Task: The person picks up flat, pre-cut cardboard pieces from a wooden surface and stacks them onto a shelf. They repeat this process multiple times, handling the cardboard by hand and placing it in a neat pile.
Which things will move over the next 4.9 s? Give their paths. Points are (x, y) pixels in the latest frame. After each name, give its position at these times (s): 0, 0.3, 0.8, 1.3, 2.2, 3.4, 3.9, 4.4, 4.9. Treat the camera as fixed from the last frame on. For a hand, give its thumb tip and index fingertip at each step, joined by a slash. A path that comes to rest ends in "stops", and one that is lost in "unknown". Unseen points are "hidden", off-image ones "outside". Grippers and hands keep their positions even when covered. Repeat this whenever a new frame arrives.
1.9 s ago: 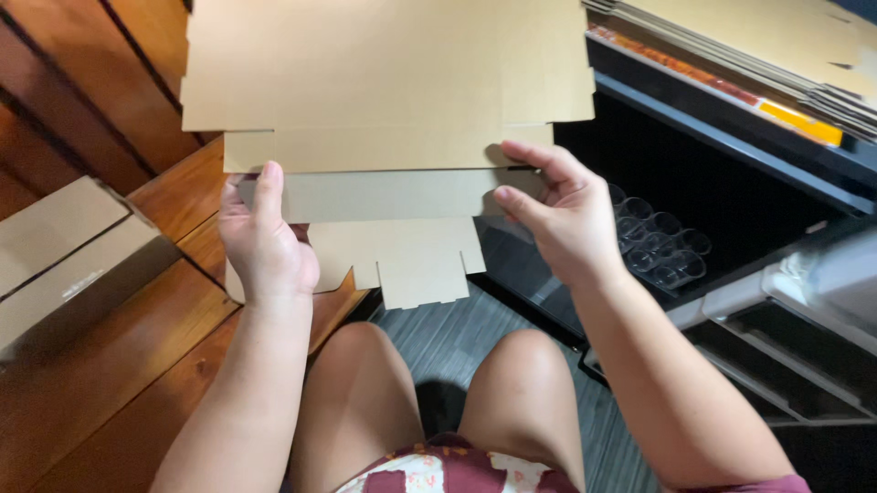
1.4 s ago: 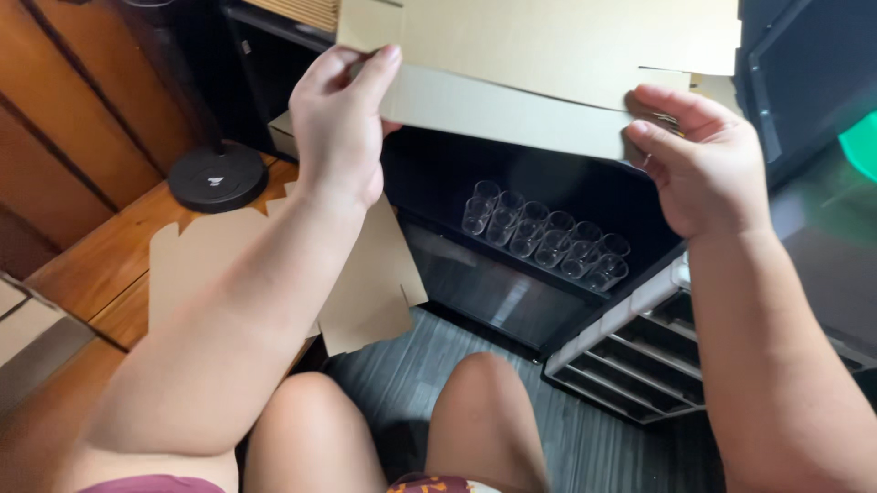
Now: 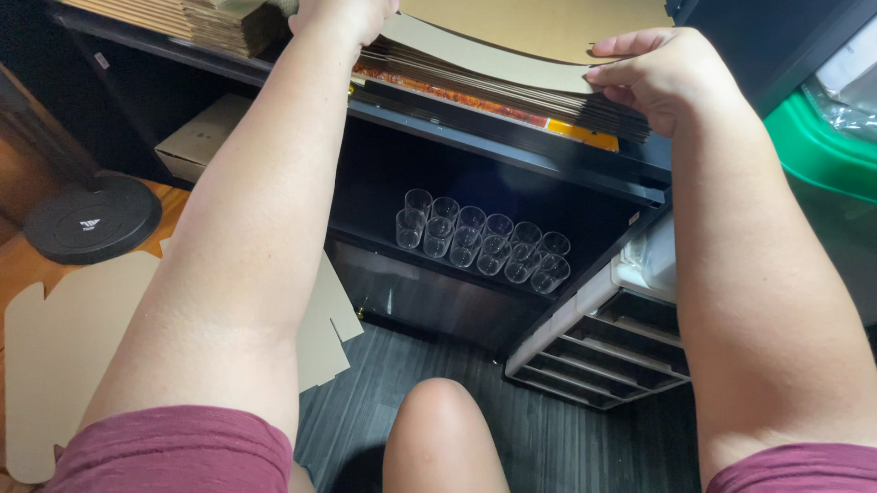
flat die-cut cardboard box blank: (528, 30) (512, 35) (515, 36) (348, 91) stops
flat die-cut cardboard box blank: (116, 336) (116, 336) (116, 336) (116, 336) (116, 336) (116, 336) (36, 393) (25, 392) (14, 402)
left hand: (375, 34)/(379, 26) (388, 9)/(363, 17) (402, 15)/(366, 14) unknown
right hand: (585, 77)/(591, 53) (594, 82)/(604, 48) (591, 89)/(604, 58) (592, 35)/(609, 18) (357, 284)/(360, 273) (335, 315)/(348, 303) stops

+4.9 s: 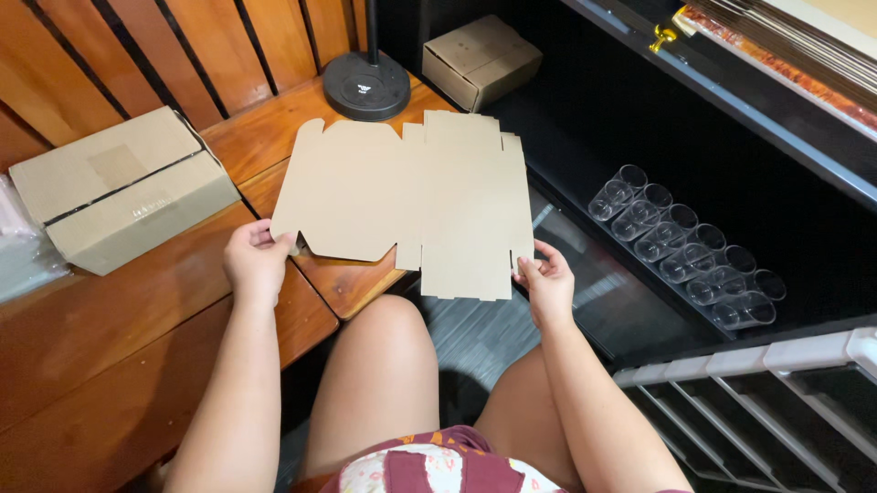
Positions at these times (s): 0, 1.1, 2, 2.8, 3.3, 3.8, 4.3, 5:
flat die-cut cardboard box blank: (408, 199) (411, 199) (414, 198) (438, 197) (487, 178) (493, 198) (496, 198) (467, 149)
left hand: (290, 239)/(266, 227) (294, 230)/(281, 223) (305, 232)/(286, 225) (339, 169)/(378, 159) (446, 220)/(435, 213) (459, 210)/(444, 211) (462, 211)/(451, 202) (471, 197)/(441, 181)
right hand: (521, 257)/(533, 242) (510, 261)/(541, 235) (513, 261)/(543, 235) (510, 263)/(540, 233) (513, 264)/(540, 235) (518, 263)/(545, 237) (523, 262)/(547, 235) (510, 251)/(510, 243)

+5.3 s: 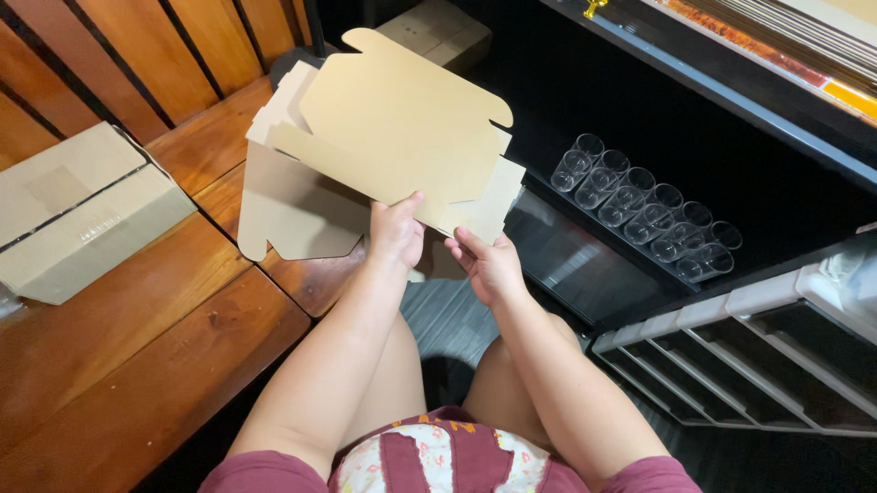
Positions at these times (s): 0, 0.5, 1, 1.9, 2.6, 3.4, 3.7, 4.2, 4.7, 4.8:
flat die-cut cardboard box blank: (395, 137) (392, 139) (415, 114) outside outside outside outside outside stops
left hand: (425, 184)/(396, 170) (336, 168)/(316, 161) (291, 167)/(271, 135) outside outside outside outside (493, 110)/(483, 96) (287, 227)/(278, 214) (279, 238)/(269, 226)
right hand: (458, 226)/(464, 223) (475, 221)/(486, 218) (535, 199)/(555, 174) outside outside outside outside (779, 181)/(787, 167) (571, 217)/(565, 210) (544, 213)/(540, 204)

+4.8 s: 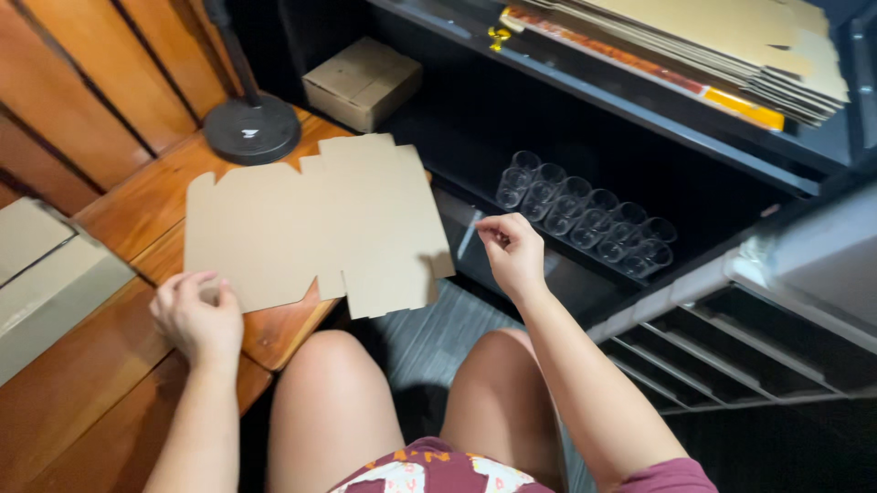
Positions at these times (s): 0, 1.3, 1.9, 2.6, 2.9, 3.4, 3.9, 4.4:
flat die-cut cardboard box blank: (322, 230) (322, 230) (322, 230) (322, 230) (322, 230) (323, 227) (323, 226) (350, 223)
left hand: (226, 288)/(213, 278) (239, 287)/(216, 276) (239, 288)/(217, 277) (241, 289)/(218, 278) (241, 289)/(217, 278) (242, 288)/(217, 277) (243, 288)/(218, 277) (252, 285)/(231, 273)
right hand: (484, 231)/(479, 224) (442, 255)/(457, 251) (440, 260)/(452, 253) (445, 255)/(457, 243) (443, 259)/(456, 245) (445, 258)/(455, 245) (444, 255)/(456, 240) (475, 242)/(485, 231)

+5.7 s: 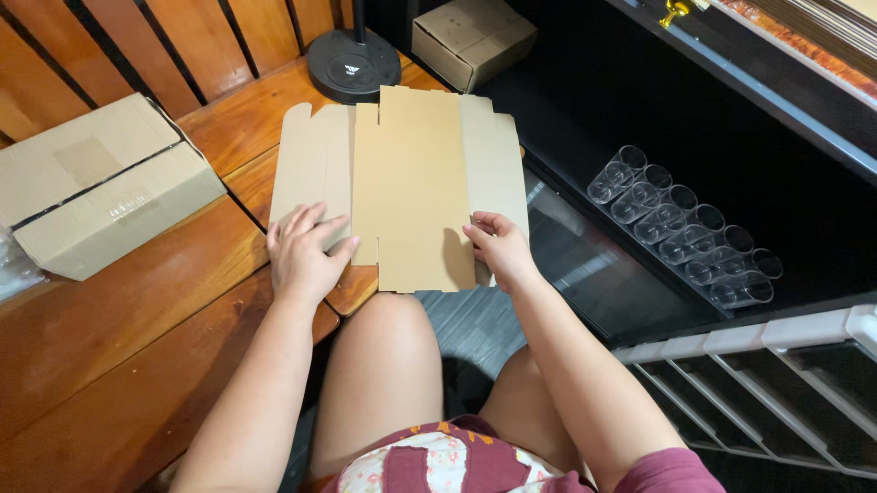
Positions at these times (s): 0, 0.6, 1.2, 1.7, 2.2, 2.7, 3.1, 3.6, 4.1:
flat die-cut cardboard box blank: (411, 188) (413, 185) (422, 183) (451, 186) (450, 107) (449, 104) (524, 50) outside outside
left hand: (355, 240)/(345, 220) (355, 241)/(346, 219) (352, 211)/(320, 190) (392, 157)/(380, 147) (396, 121)/(370, 117) (400, 136)/(377, 143) (372, 112)/(360, 117) outside outside
right hand: (464, 225)/(474, 215) (458, 230)/(457, 222) (476, 233)/(476, 216) (529, 233)/(520, 210) (530, 235)/(532, 226) (501, 215)/(534, 170) (592, 194)/(644, 123) outside outside

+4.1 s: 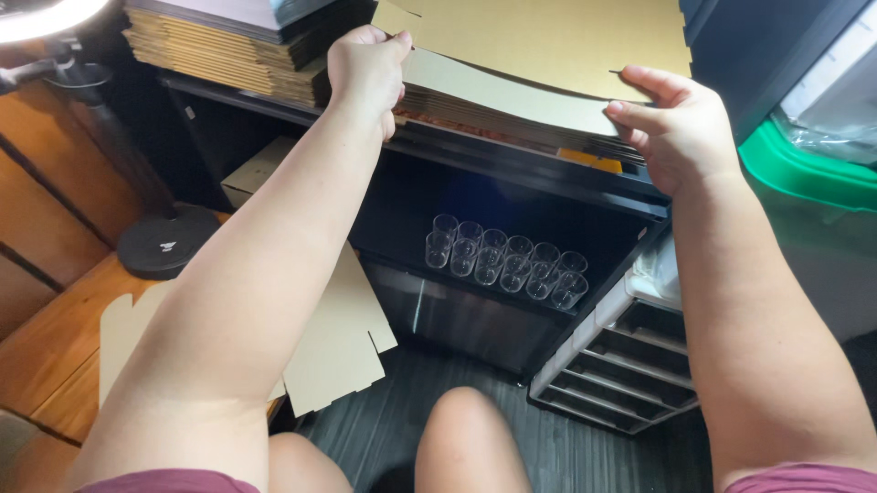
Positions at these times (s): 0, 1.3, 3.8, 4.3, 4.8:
flat die-cut cardboard box blank: (534, 48) (541, 75) (519, 137) stops
left hand: (404, 32)/(391, 58) (436, 62)/(417, 75) (255, 394)/(246, 394) (253, 393)/(246, 393) (248, 393)/(239, 393)
right hand: (609, 111)/(627, 72) (593, 122)/(606, 88) unknown

